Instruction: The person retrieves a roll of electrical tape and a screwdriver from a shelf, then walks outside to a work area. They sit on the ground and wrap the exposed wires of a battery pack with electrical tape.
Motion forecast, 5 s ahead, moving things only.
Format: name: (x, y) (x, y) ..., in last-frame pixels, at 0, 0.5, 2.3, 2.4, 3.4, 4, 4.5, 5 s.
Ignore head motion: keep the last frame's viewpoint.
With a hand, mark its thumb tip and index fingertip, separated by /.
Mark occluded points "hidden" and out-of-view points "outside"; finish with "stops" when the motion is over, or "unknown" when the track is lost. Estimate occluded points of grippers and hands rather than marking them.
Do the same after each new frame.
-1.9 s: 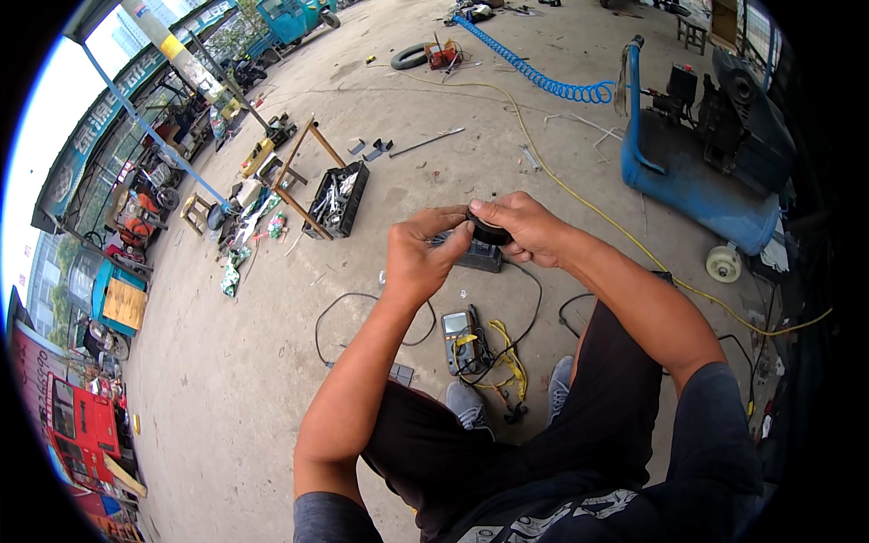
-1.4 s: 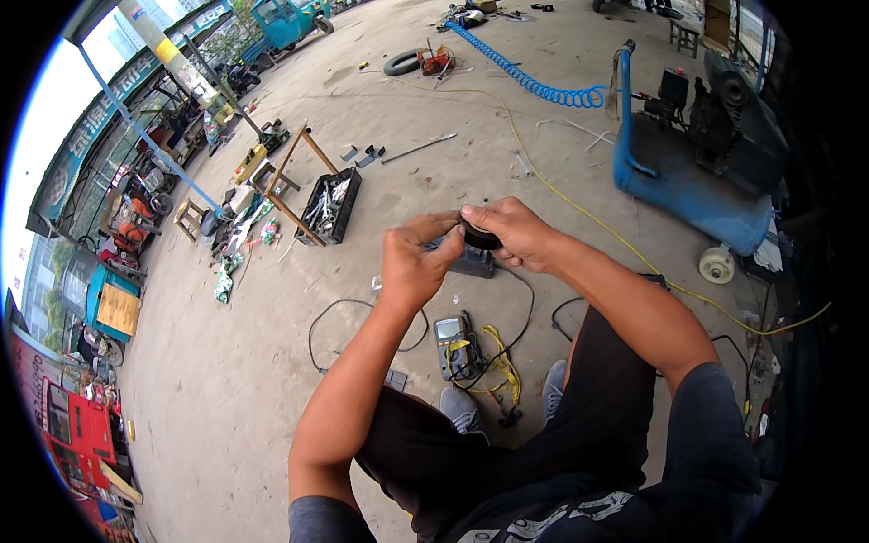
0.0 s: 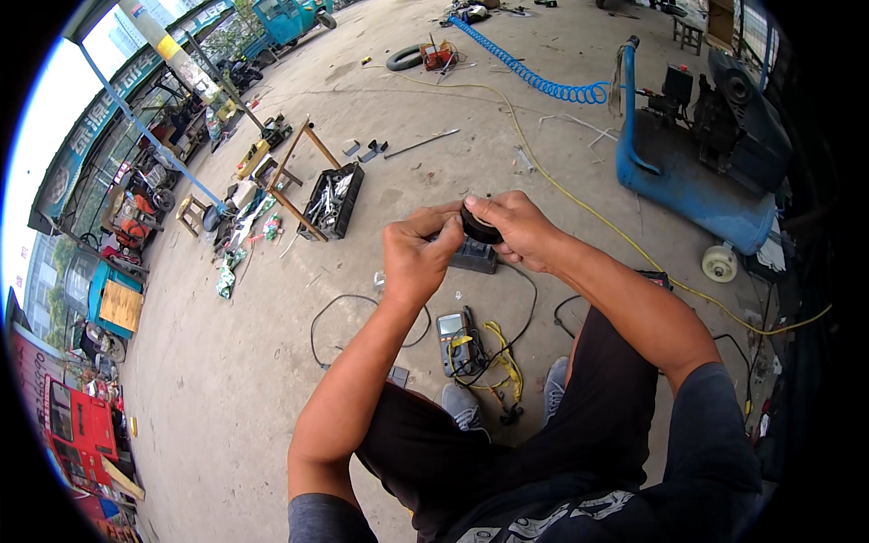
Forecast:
left hand: (457, 222)/(462, 214) (461, 222)/(464, 213) (460, 225)/(457, 215) (460, 224)/(457, 215) (454, 224)/(453, 228) (450, 222)/(453, 225) (452, 228)/(447, 229) (444, 222)/(439, 224)

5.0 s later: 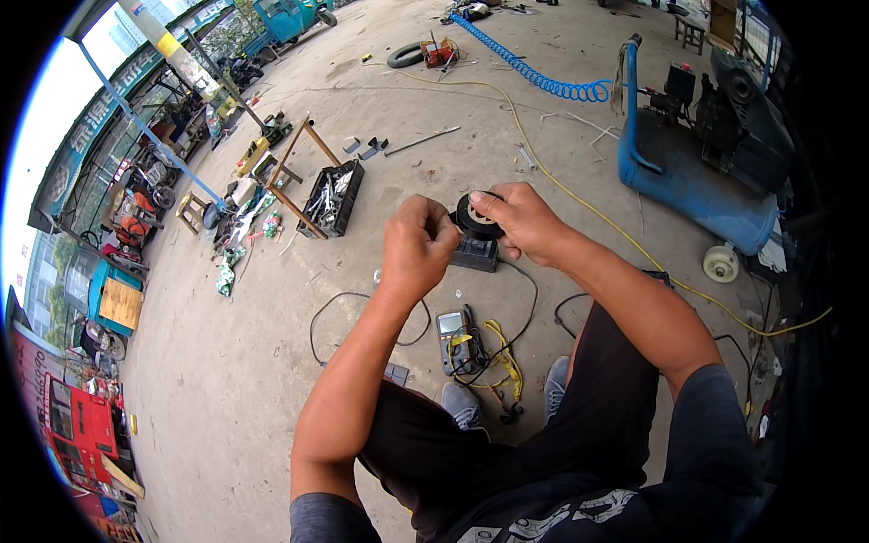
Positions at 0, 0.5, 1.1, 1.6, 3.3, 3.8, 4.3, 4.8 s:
black electrical tape roll: (478, 216) (479, 214) (475, 222) (483, 234) (495, 220) (504, 220) stops
left hand: (444, 220)/(439, 222) (455, 215)/(453, 214) (456, 220)/(452, 236) (430, 213)/(427, 225) (420, 212)/(418, 227) (414, 212)/(413, 224) stops
right hand: (472, 196)/(478, 220) (472, 193)/(477, 222) (456, 240)/(465, 226) (486, 243)/(464, 231) (492, 224)/(486, 224) (505, 217)/(490, 219) stops

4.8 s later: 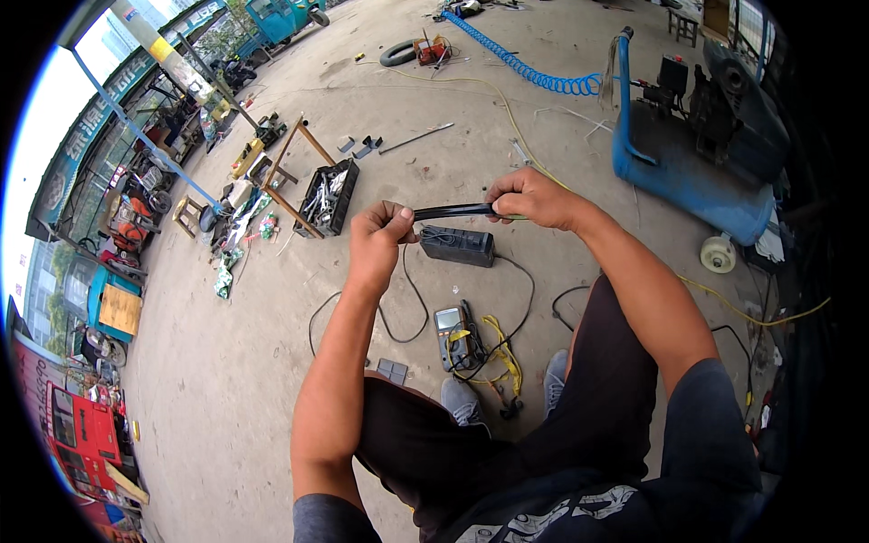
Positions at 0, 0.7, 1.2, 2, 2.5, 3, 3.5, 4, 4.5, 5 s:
black electrical tape roll: (502, 212) (508, 212) (515, 208) (520, 214) (524, 216) (513, 256) (514, 256) (504, 236) (482, 226) (514, 209)
strip of black electrical tape: (451, 210) (446, 208) (444, 202) (449, 209) (452, 213) (480, 260) (477, 268) (471, 249) (454, 229) (422, 247)
left hand: (408, 209)/(410, 222) (400, 200)/(404, 212) (392, 195)/(396, 212) (399, 207)/(402, 219) (388, 222)/(418, 221) (469, 219)/(494, 225) (488, 250)/(487, 257) (477, 227)/(473, 231) (458, 212)/(453, 220) (424, 202)/(426, 215)
right hand: (498, 207)/(490, 214) (497, 207)/(490, 215) (501, 201)/(489, 204) (505, 201)/(497, 214) (505, 201)/(498, 213) (497, 253)/(496, 263) (493, 255)/(494, 265) (480, 229)/(483, 239) (459, 212)/(465, 225) (494, 180)/(496, 194)

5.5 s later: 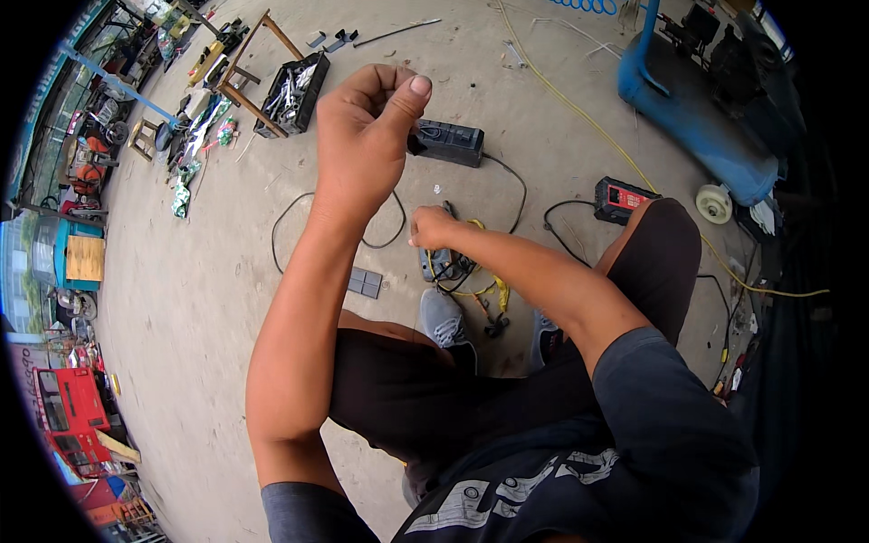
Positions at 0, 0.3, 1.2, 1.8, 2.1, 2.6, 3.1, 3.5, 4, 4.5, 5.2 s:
strip of black electrical tape: (411, 138) (390, 152) (424, 129) (426, 131) (423, 136) (430, 137) (446, 128) (427, 125) (426, 123) (454, 137) (475, 102)
bundled black cable with plug: (458, 269) (458, 269) (456, 267) (458, 270) (457, 265) (490, 167) (480, 137) (453, 149) (449, 151) (438, 146) (445, 141)
left hand: (428, 80)/(422, 93) (402, 91)/(400, 105) (425, 73)/(427, 98) (426, 74)/(429, 100) (424, 77)/(427, 102) (434, 101)/(433, 120) (458, 109)/(455, 115) (417, 79)/(430, 102) (416, 79)/(422, 99) (406, 98)/(403, 91) (431, 108)/(433, 86)
right hand: (412, 246)/(418, 238) (412, 250)/(420, 240) (461, 304)/(453, 295) (454, 314)/(449, 304) (461, 283)/(460, 272) (477, 121)/(461, 118) (484, 89)/(458, 88) (463, 91)/(454, 80) (444, 114)/(449, 107) (451, 134)/(442, 135) (474, 84)/(458, 92)

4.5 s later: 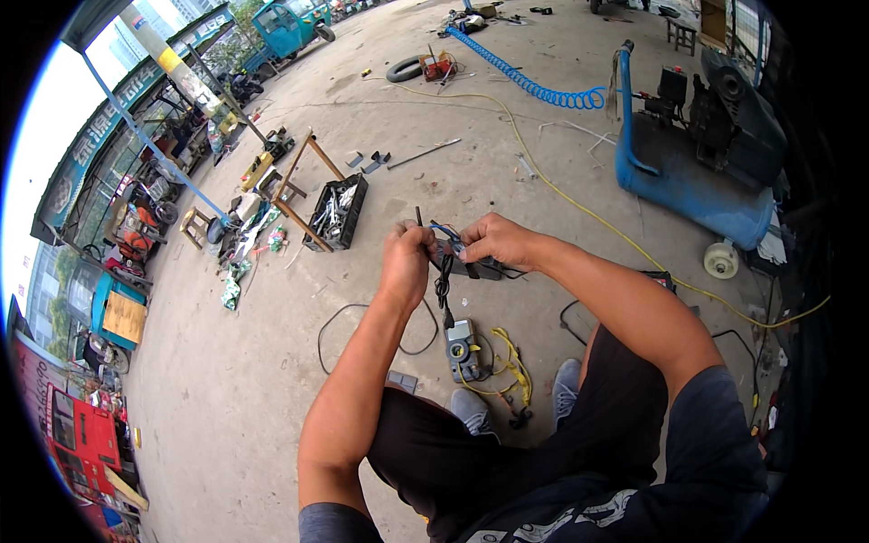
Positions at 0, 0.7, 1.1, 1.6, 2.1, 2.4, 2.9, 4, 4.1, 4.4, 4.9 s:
strip of black electrical tape: (466, 261) (478, 231) (481, 232) (482, 228) (480, 224) (477, 265) (471, 261) (471, 262) (471, 262) (469, 263) (466, 254)
bundled black cable with plug: (444, 276) (447, 272) (451, 273) (464, 265) (456, 275) (457, 275) (457, 275) (457, 280) (457, 281) (456, 281) (444, 284)
left hand: (426, 232)/(423, 226) (445, 239)/(445, 221) (446, 237)/(453, 228) (453, 244)/(457, 239) (441, 247)/(445, 244) (440, 246)/(442, 244) (442, 250)/(447, 243) (447, 248)/(446, 237) (447, 249)/(447, 237) (444, 250)/(444, 241) (446, 251)/(449, 246)
right hand: (463, 259)/(456, 260) (476, 217)/(465, 224) (476, 216)/(466, 227) (478, 204)/(468, 213) (475, 216)/(471, 220) (465, 255)/(463, 254) (458, 249)/(461, 244) (459, 250)/(455, 244) (459, 251)/(455, 244) (458, 250)/(456, 246) (455, 237)/(463, 241)

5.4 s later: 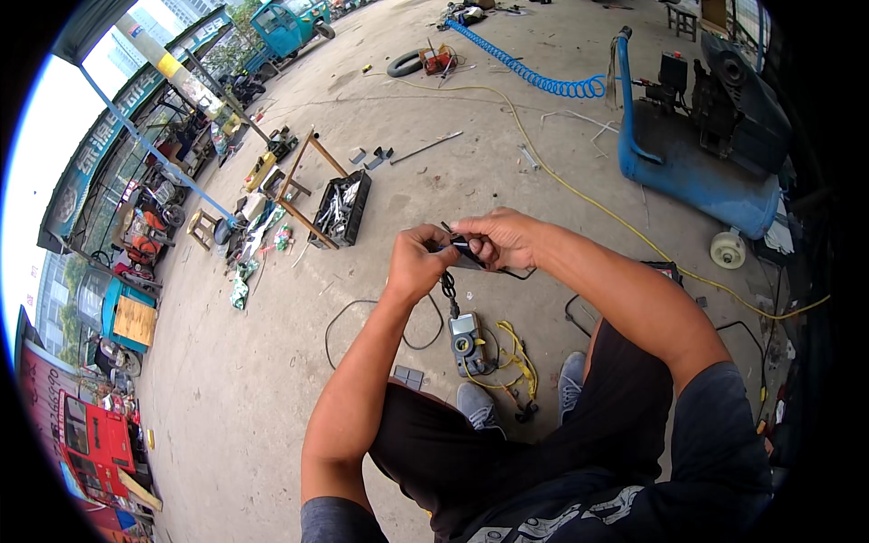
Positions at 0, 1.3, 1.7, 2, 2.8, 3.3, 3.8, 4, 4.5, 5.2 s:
strip of black electrical tape: (464, 251) (440, 217) (439, 227) (441, 230) (439, 233) (449, 240) (450, 222) (448, 223) (454, 234) (459, 260)
bundled black cable with plug: (448, 280) (452, 272) (438, 282) (431, 282) (433, 288) (462, 242) (465, 236) (462, 243) (459, 247) (450, 292)
left hand: (455, 251)/(449, 250) (444, 229)/(446, 249) (446, 231)/(443, 250) (449, 238)/(442, 253) (443, 240)/(430, 244) (453, 247)/(453, 234) (456, 245)/(460, 234) (455, 250)/(460, 235) (461, 257)/(457, 241) (457, 251)/(454, 253)

